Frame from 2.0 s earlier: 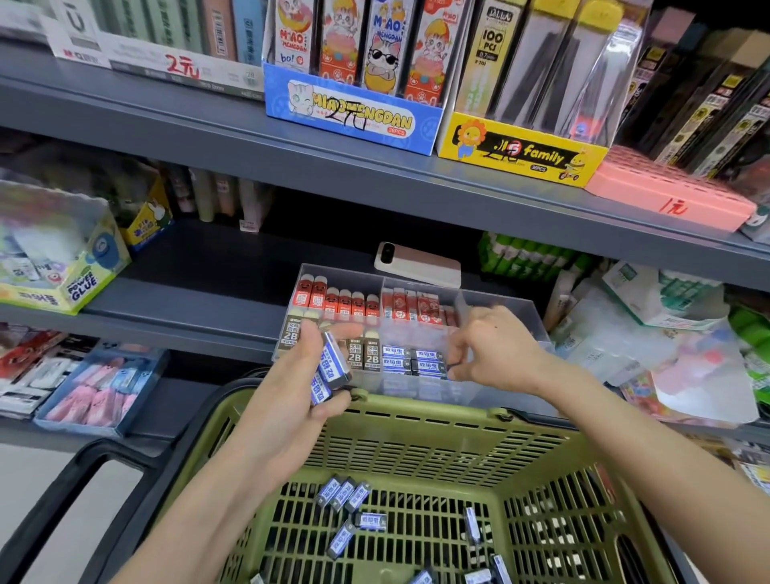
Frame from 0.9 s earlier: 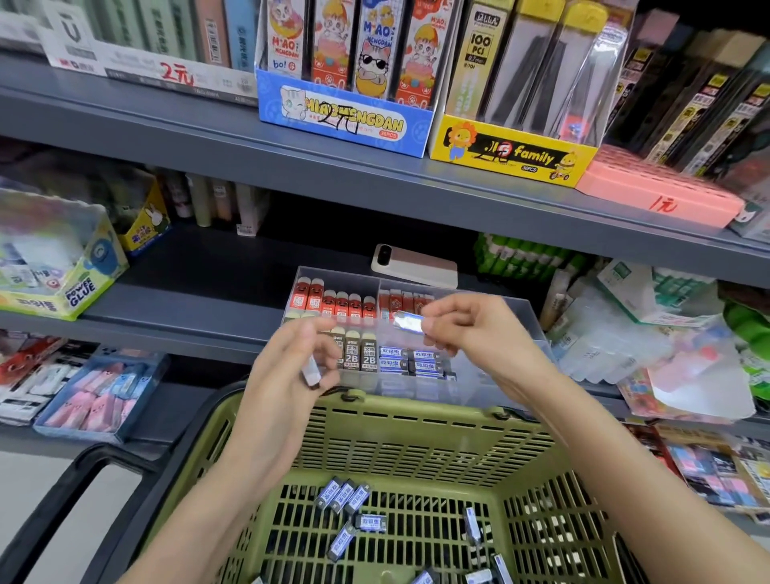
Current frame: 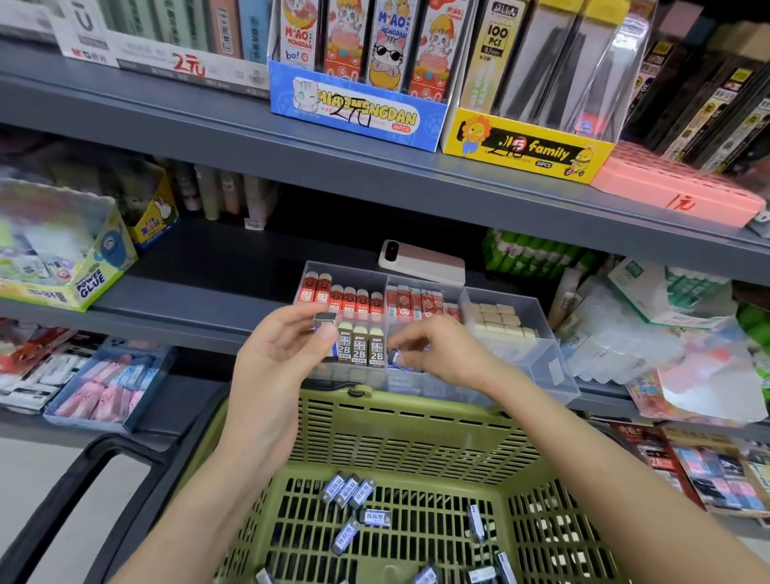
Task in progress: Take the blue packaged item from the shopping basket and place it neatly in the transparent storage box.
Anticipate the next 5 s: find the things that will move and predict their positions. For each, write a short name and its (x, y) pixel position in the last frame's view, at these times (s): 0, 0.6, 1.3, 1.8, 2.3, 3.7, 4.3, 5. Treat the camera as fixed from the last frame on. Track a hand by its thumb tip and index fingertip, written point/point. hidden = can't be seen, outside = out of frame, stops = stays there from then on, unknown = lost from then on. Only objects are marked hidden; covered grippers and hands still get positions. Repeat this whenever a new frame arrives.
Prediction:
blue packaged eraser: (326, 332) (332, 338) (349, 346) (429, 316) (399, 352) stops
blue packaged eraser: (375, 518) (375, 518) (375, 518) (375, 518) (375, 518) (375, 518) (376, 520) (337, 524)
blue packaged eraser: (345, 536) (345, 536) (345, 536) (345, 536) (345, 536) hidden (336, 551) (333, 538)
blue packaged eraser: (425, 577) (425, 577) (425, 577) (425, 577) (425, 577) (425, 577) (407, 566) (353, 577)
left hand: (336, 330)/(332, 304) (339, 334)/(331, 305) (354, 343)/(339, 333) (366, 353)/(365, 342) (362, 377)/(355, 354) (362, 532)/(365, 538) (358, 517)/(366, 533) (340, 495)/(362, 518)
right hand: (397, 357)/(383, 341) (408, 350)/(393, 352) (353, 375)/(356, 366) (431, 323)/(428, 315) (405, 340)/(412, 360) (404, 560)/(408, 542) (372, 560)/(368, 502) (348, 530)/(341, 509)

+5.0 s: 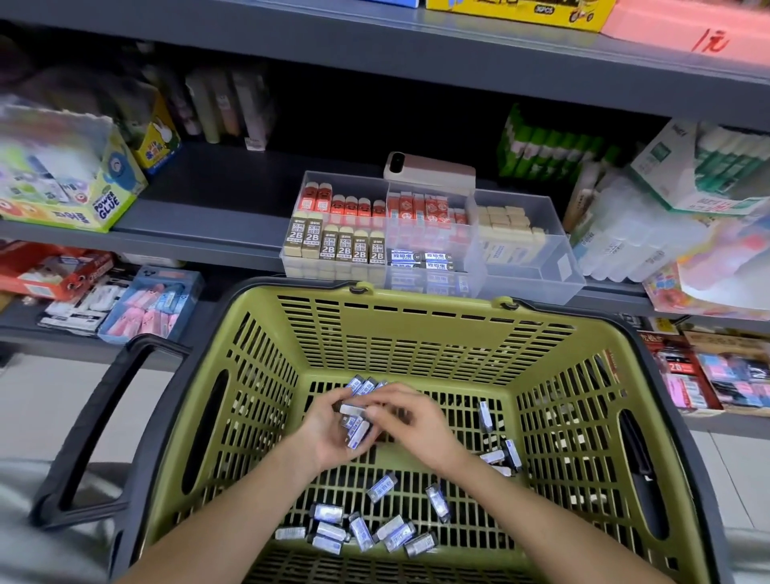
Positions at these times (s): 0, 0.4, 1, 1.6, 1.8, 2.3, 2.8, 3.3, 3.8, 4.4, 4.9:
blue packaged eraser: (354, 385) (368, 381) (395, 374) (436, 239) (422, 234) (404, 248) (404, 243) (405, 237) stops
blue packaged eraser: (353, 411) (327, 421) (375, 397) (343, 273) (318, 224) (334, 230) (361, 235) (445, 236) hidden hidden hidden
blue packaged eraser: (353, 425) (319, 431) (364, 413) (330, 288) (303, 238) (323, 243) (348, 250) (357, 251) (341, 260) (372, 251) (455, 230)
blue packaged eraser: (359, 435) (314, 437) (363, 422) (306, 290) (280, 232) (284, 215) (318, 228) (345, 226) (334, 227) (370, 231) (378, 222)
blue packaged eraser: hidden (372, 424) hidden hidden hidden hidden hidden hidden hidden hidden (357, 275)
left hand: (357, 392)/(376, 408) (340, 417)/(343, 417) (402, 376)/(402, 386) (346, 253)/(367, 266) (316, 199)/(342, 206) (338, 203)/(352, 210) (354, 201)/(376, 213) (352, 205)/(395, 225) (340, 217)/(379, 241) (356, 194)/(400, 226) (365, 207)/(400, 244)
right hand: (362, 414)/(356, 399) (365, 431)/(369, 389) (387, 391)/(391, 371) (448, 247)/(453, 236) (433, 231)/(435, 224) (416, 246)/(422, 260) (356, 221)/(364, 250) (448, 243)/(440, 225) (438, 272)/(425, 274) (378, 278)/(380, 249) (457, 234)/(456, 223)

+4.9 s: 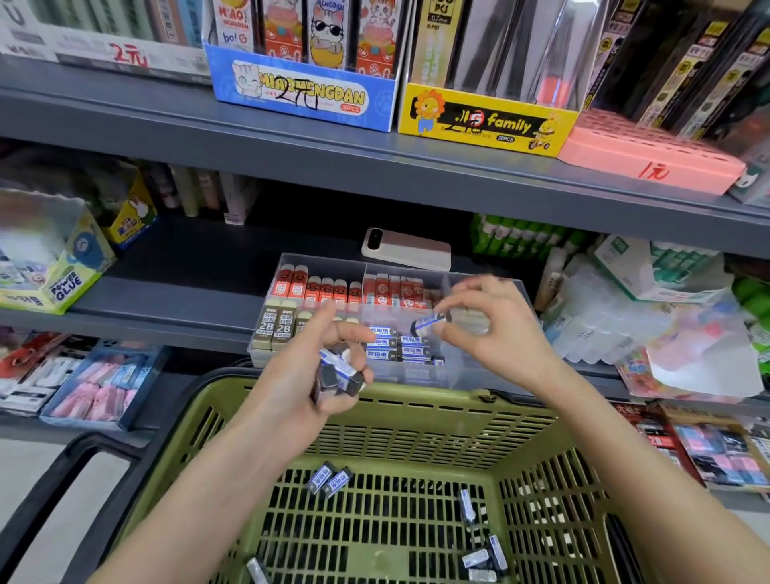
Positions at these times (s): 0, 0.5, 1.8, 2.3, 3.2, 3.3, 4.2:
blue packaged eraser: (430, 323) (415, 357) (416, 357) hidden hidden hidden hidden
blue packaged eraser: (342, 371) (332, 368) (413, 342) (414, 342) hidden hidden hidden
blue packaged eraser: (327, 377) (318, 381) (327, 332) (362, 333) (462, 295) (460, 298) (414, 333)
blue packaged eraser: hidden (332, 354) (315, 372) (329, 340) (362, 309) (359, 311) (359, 339)
left hand: (338, 304)/(373, 343) (333, 306)/(365, 341) (340, 337)/(346, 327) (375, 340)/(369, 321) (371, 313)/(389, 276) (361, 315)/(369, 282) (359, 341)/(354, 330)
right hand: (432, 325)/(430, 314) (417, 351)/(404, 345) (417, 334)/(417, 335) (418, 323)/(422, 332) (454, 288)/(456, 290) (440, 316)/(455, 300) (431, 316)/(433, 327)

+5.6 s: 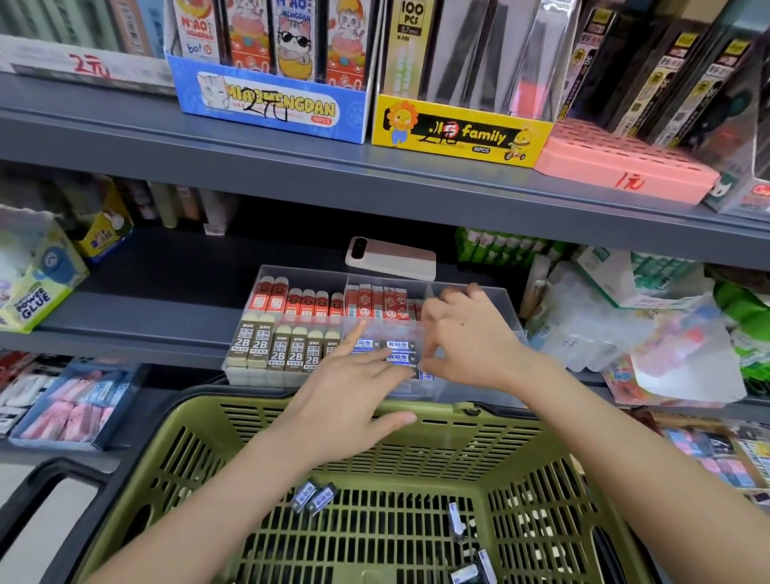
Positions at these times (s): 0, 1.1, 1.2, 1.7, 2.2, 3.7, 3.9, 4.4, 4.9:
blue packaged eraser: (304, 495) hidden hidden (363, 536) (348, 566) (239, 396) (246, 400) (268, 408) (255, 396)
blue packaged eraser: (321, 499) (327, 496) (327, 497) (377, 539) (353, 569) (236, 347) (242, 351) (269, 364) (241, 351)
blue packaged eraser: (456, 519) (449, 529) (449, 530) (358, 563) outside (238, 381) hidden hidden hidden
blue packaged eraser: (486, 566) hidden hidden hidden hidden (278, 362) (285, 364) (305, 387) (293, 362)
blue packaged eraser: (464, 574) (464, 574) (464, 574) (464, 574) (429, 544) (355, 349) (357, 347) hidden hidden
blue packaged eraser: hidden outside outside outside (435, 552) (270, 318) (278, 323) (312, 343) (363, 354)
left hand: (416, 415)/(407, 374) (339, 503)/(326, 466) (334, 499)/(327, 472) (368, 493)/(393, 516) (384, 533)/(383, 548) (271, 331)/(302, 318) (279, 335)/(305, 324) (314, 354)/(327, 334) (285, 338)/(295, 345)
right hand: (408, 353)/(417, 346) (444, 533)/(453, 530) (443, 532)/(456, 541) (396, 556)/(399, 513) (421, 576)/(424, 551) (360, 369)/(370, 359) (368, 360)/(373, 373) (306, 328)/(306, 322) (375, 344)/(377, 346)

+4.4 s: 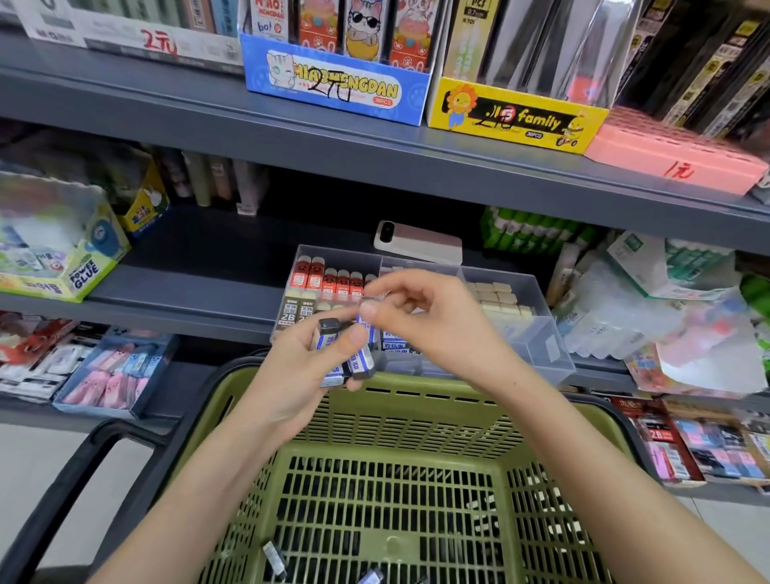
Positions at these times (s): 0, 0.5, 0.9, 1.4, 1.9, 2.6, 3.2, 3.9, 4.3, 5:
blue packaged eraser: (332, 376) (320, 364) (321, 366) (329, 371) (350, 391) (313, 373) (325, 377) (313, 370) (316, 370) (330, 377)
blue packaged eraser: (327, 336) (301, 323) (301, 327) (302, 333) (315, 338) (332, 343) (339, 341) (331, 333) (332, 335) (347, 343)
blue packaged eraser: hidden hidden hidden hidden hidden (313, 338) (325, 350) (411, 314) (402, 315) (399, 316)
blue packaged eraser: (359, 359) (347, 335) (348, 338) (356, 337) (415, 326) (397, 327) stops
blue packaged eraser: (367, 318) (400, 333) (399, 340) hidden hidden hidden hidden hidden hidden hidden
left hand: (372, 327)/(373, 312) (339, 313)/(347, 320) (342, 314)/(347, 320) (345, 318)/(351, 316) (390, 348)/(393, 349) (301, 291)/(360, 314) (325, 306)/(366, 302) (325, 315)/(348, 308) (327, 317)/(348, 308) (343, 320)/(356, 318)
right hand: (359, 305)/(360, 298) (411, 325)/(414, 326) (409, 337)/(409, 347) (352, 350)/(360, 346) (422, 307)/(403, 302) (406, 320)/(403, 316) (332, 334)/(321, 314) (419, 304)/(416, 312) (408, 301)/(417, 314) (375, 301)/(367, 322)

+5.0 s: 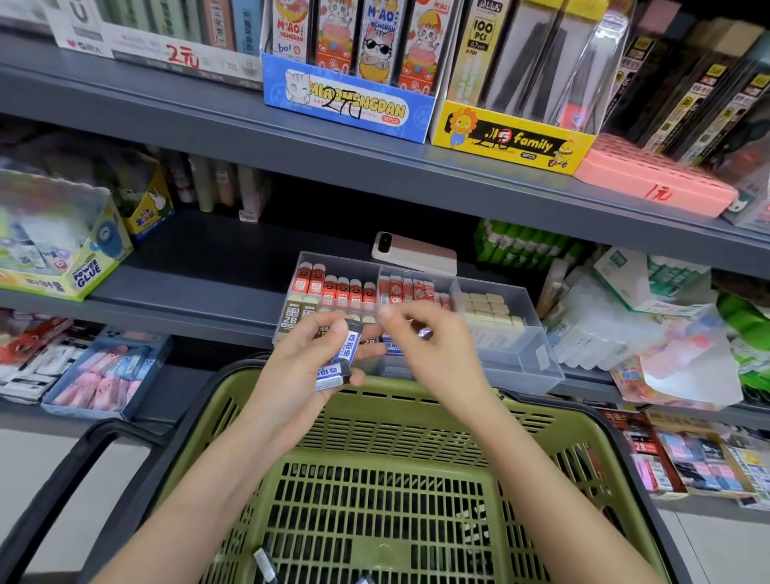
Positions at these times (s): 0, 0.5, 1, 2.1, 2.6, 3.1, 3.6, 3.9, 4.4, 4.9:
blue packaged eraser: (331, 377) (367, 395) (363, 367) (450, 333) (427, 337) stops
blue packaged eraser: (349, 344) (475, 290) (428, 354) stops
blue packaged eraser: hidden hidden hidden hidden outside outside (345, 553) (306, 525) (303, 509) (323, 526)
blue packaged eraser: hidden hidden hidden outside outside outside outside outside (389, 514) (344, 501)
blue packaged eraser: hidden hidden hidden hidden hidden outside outside outside (388, 531) (340, 527)
blue packaged eraser: hidden hidden hidden hidden hidden outside outside outside (399, 529) (333, 522)
left hand: (346, 322)/(357, 321) (361, 410)/(389, 350) (380, 353)/(391, 359) (399, 387)/(387, 354) (395, 403)/(390, 363) (369, 438)/(367, 421) (384, 555)/(384, 544) (325, 517)/(334, 516) (329, 493)/(337, 503) (354, 489)/(367, 509)
right hand: (376, 305)/(369, 325) (467, 299)/(474, 285) (425, 354)/(436, 349) (461, 315)/(460, 321) (442, 333)/(443, 342) outside/(406, 540) (356, 582)/(360, 568) outside (377, 531)/(378, 499) outside

